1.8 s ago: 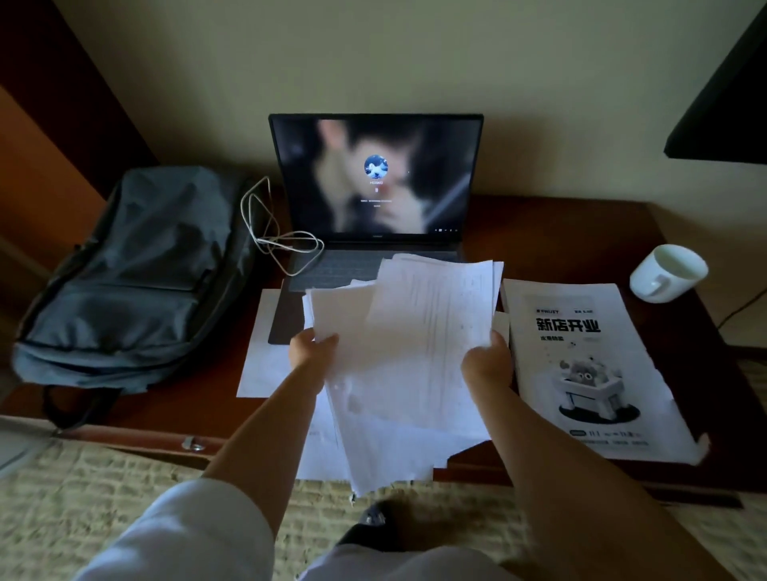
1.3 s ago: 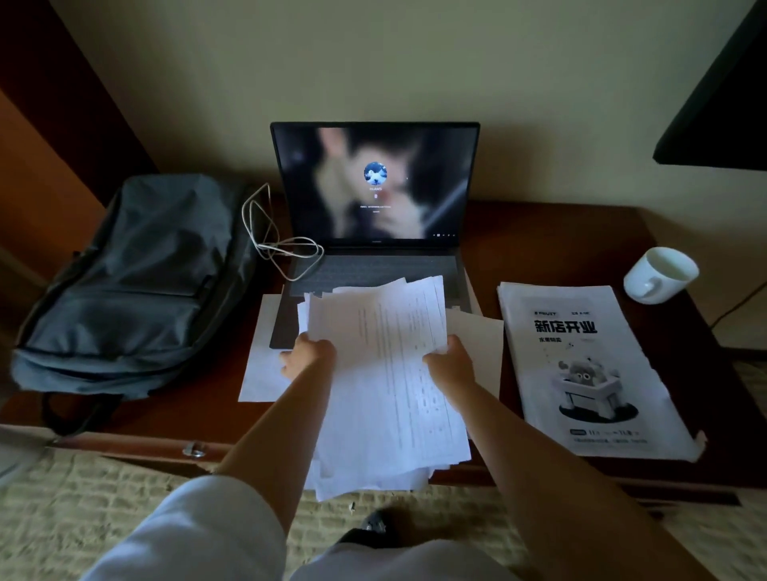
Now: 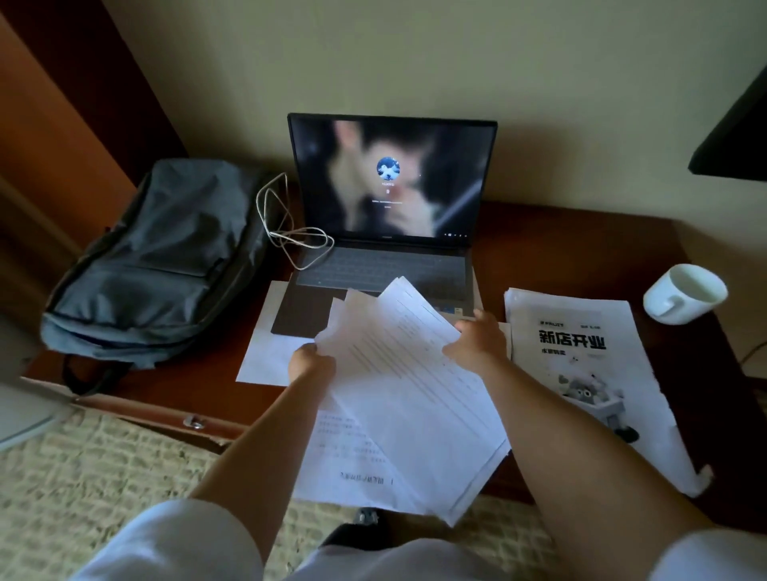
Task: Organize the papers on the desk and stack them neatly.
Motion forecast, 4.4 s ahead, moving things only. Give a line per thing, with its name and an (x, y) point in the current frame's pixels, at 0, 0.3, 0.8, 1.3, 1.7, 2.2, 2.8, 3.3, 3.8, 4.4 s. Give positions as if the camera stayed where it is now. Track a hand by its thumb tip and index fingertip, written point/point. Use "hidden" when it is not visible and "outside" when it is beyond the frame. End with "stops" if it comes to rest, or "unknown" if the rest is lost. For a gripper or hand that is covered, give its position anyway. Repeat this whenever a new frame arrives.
bunch of printed forms: (401, 395) (405, 394) (407, 392) (429, 399) (441, 439) (410, 470) (382, 493) (356, 459) (348, 438) (272, 468)
left hand: (320, 363)/(318, 351) (323, 357)/(320, 343) (319, 377)/(302, 361) (327, 423)/(319, 405) (347, 486)/(362, 490) (316, 531)/(325, 535) (304, 470)/(316, 491) (299, 473)/(293, 468) (308, 434)/(288, 434) (232, 477)/(232, 446)
right hand: (448, 346)/(455, 331) (448, 352)/(462, 340) (480, 347)/(486, 338) (513, 391)/(509, 379) (509, 445)/(502, 426) (456, 472)/(453, 452) (431, 505)/(439, 481) (408, 461)/(416, 443) (395, 402)/(401, 393) (322, 439)/(326, 422)

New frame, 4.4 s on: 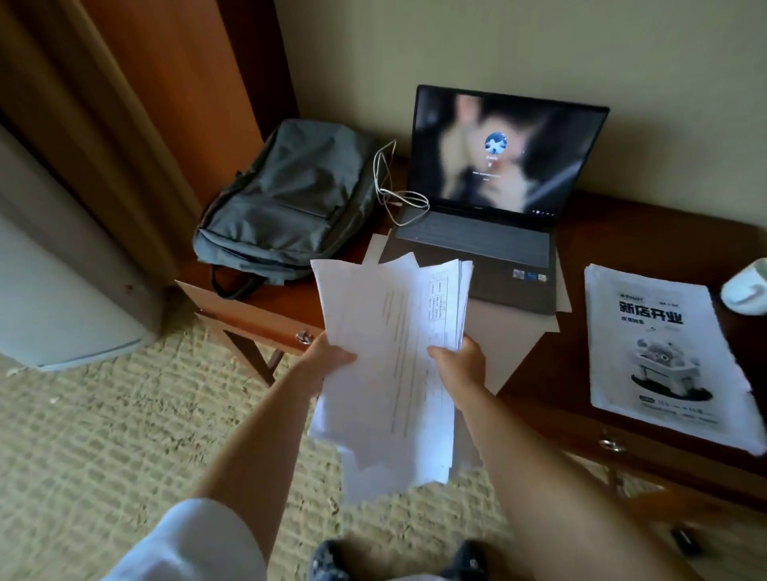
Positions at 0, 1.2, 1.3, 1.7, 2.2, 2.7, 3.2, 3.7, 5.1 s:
bunch of printed forms: (391, 365) (342, 211) (344, 210) (346, 205) (355, 204) (363, 218) (387, 222) (546, 309) (655, 354)
left hand: (363, 363)/(358, 345) (313, 212)/(297, 192) (317, 211)/(306, 194) (326, 188)/(305, 156) (325, 179)/(322, 170) (340, 199)/(330, 187) (357, 231)/(355, 230) (506, 290)/(503, 277) (614, 329)/(579, 319)
right hand: (432, 350)/(435, 338) (388, 235)/(399, 224) (394, 234)/(399, 222) (414, 211)/(455, 186) (423, 221)/(434, 203) (421, 234)/(430, 221) (418, 268)/(439, 259) (603, 356)/(638, 318) (698, 359)/(717, 351)

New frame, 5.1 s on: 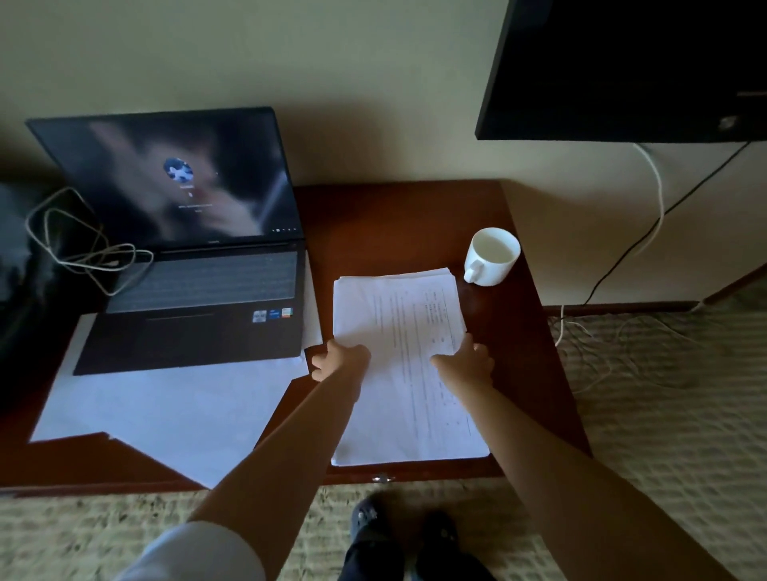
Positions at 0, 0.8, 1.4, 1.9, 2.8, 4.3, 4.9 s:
bunch of sheets with blank top page: (210, 413) (210, 413) (232, 416) (229, 420) (223, 412) (235, 509) (276, 516)
left hand: (363, 350)/(338, 344) (291, 371)/(300, 359) (225, 372)/(226, 338) (235, 371)/(248, 352) (246, 343)/(262, 323) (225, 389)/(233, 374) (225, 491)/(238, 465)
right hand: (440, 357)/(463, 338) (370, 369)/(368, 340) (291, 366)/(314, 354) (282, 361)/(305, 349) (288, 332)/(298, 331) (298, 482)/(328, 460) (349, 492)/(357, 470)

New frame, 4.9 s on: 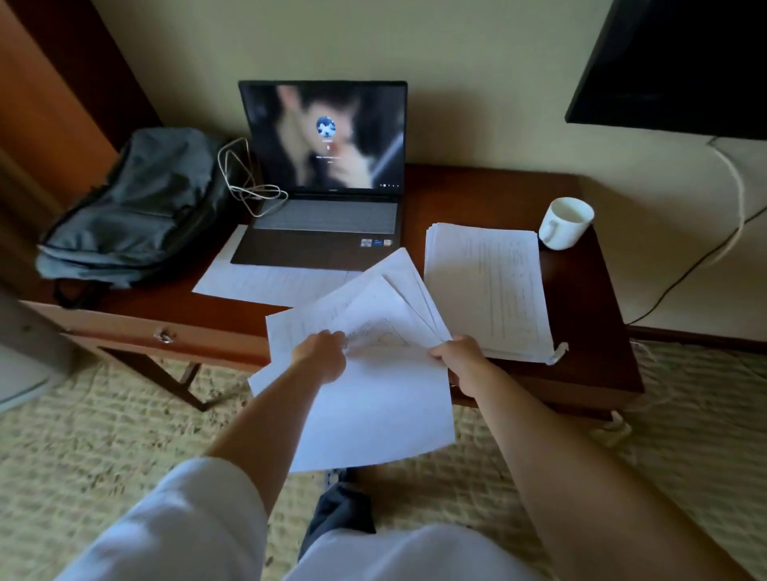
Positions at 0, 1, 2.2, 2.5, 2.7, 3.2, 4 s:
bunch of sheets with blank top page: (366, 377) (365, 304) (361, 284) (360, 285) (380, 265) (382, 269) (334, 235)
left hand: (335, 344)/(341, 336) (336, 376)/(365, 311) (348, 298)/(355, 268) (346, 302)/(331, 256) (332, 275)/(306, 248) (317, 265)/(312, 264) (263, 244)/(254, 229)
right hand: (429, 361)/(433, 357) (431, 312)/(458, 325) (412, 282)/(429, 271) (421, 280)/(422, 280) (443, 264)/(451, 253) (436, 277)/(452, 271) (407, 253)/(425, 235)

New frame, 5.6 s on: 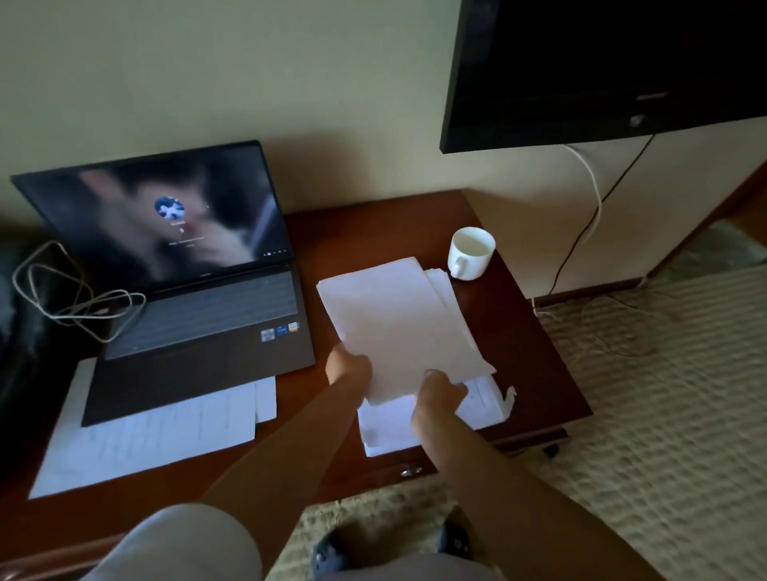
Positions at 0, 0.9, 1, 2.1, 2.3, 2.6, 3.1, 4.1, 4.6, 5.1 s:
bunch of sheets with blank top page: (401, 329) (416, 358) (416, 359) (391, 292) (403, 334) (408, 350) (411, 342) stops
few printed text sheets: (150, 437) (150, 437) (150, 437) (150, 437) (150, 437) (150, 437) (150, 437) (181, 430) (209, 472) (256, 500)
left hand: (354, 362)/(350, 353) (380, 354)/(364, 362) (383, 359)/(362, 362) (363, 308)/(331, 307) (353, 338)/(332, 315) (352, 355)/(343, 335) (307, 375)/(311, 367) (188, 406)/(189, 403) (168, 390)/(176, 377) (180, 398)/(187, 390)
right hand: (429, 380)/(447, 382) (455, 344)/(467, 349) (449, 350)/(459, 351) (439, 313)/(456, 275) (448, 329)/(454, 293) (449, 340)/(455, 308) (378, 348)/(377, 321) (232, 402)/(257, 400) (253, 441)/(265, 426) (284, 462)/(304, 437)

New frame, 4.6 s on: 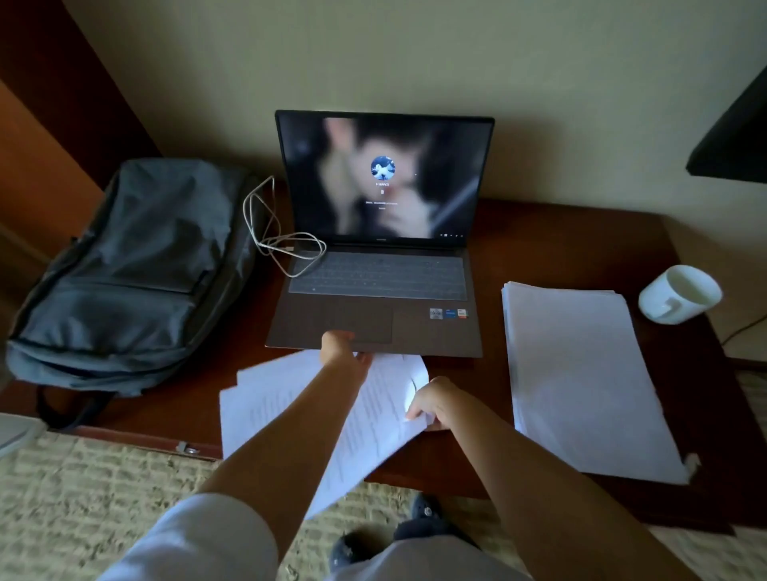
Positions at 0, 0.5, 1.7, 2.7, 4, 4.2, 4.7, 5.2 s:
few printed text sheets: (336, 419) (370, 476) (556, 501) (593, 374) (604, 399) (619, 353) (650, 355) (643, 355)
left hand: (352, 343)/(355, 332) (356, 353)/(354, 345) (504, 407)/(493, 403) (520, 331)/(519, 327) (549, 372)/(532, 359) (549, 336)/(532, 316) (565, 343)/(527, 303) (556, 339)/(530, 295)
right hand: (413, 416)/(419, 404) (443, 449)/(455, 429) (596, 431)/(599, 422) (648, 343)/(639, 343) (612, 378)/(620, 368) (629, 355)/(636, 327) (666, 359)/(687, 327) (659, 366)/(695, 316)

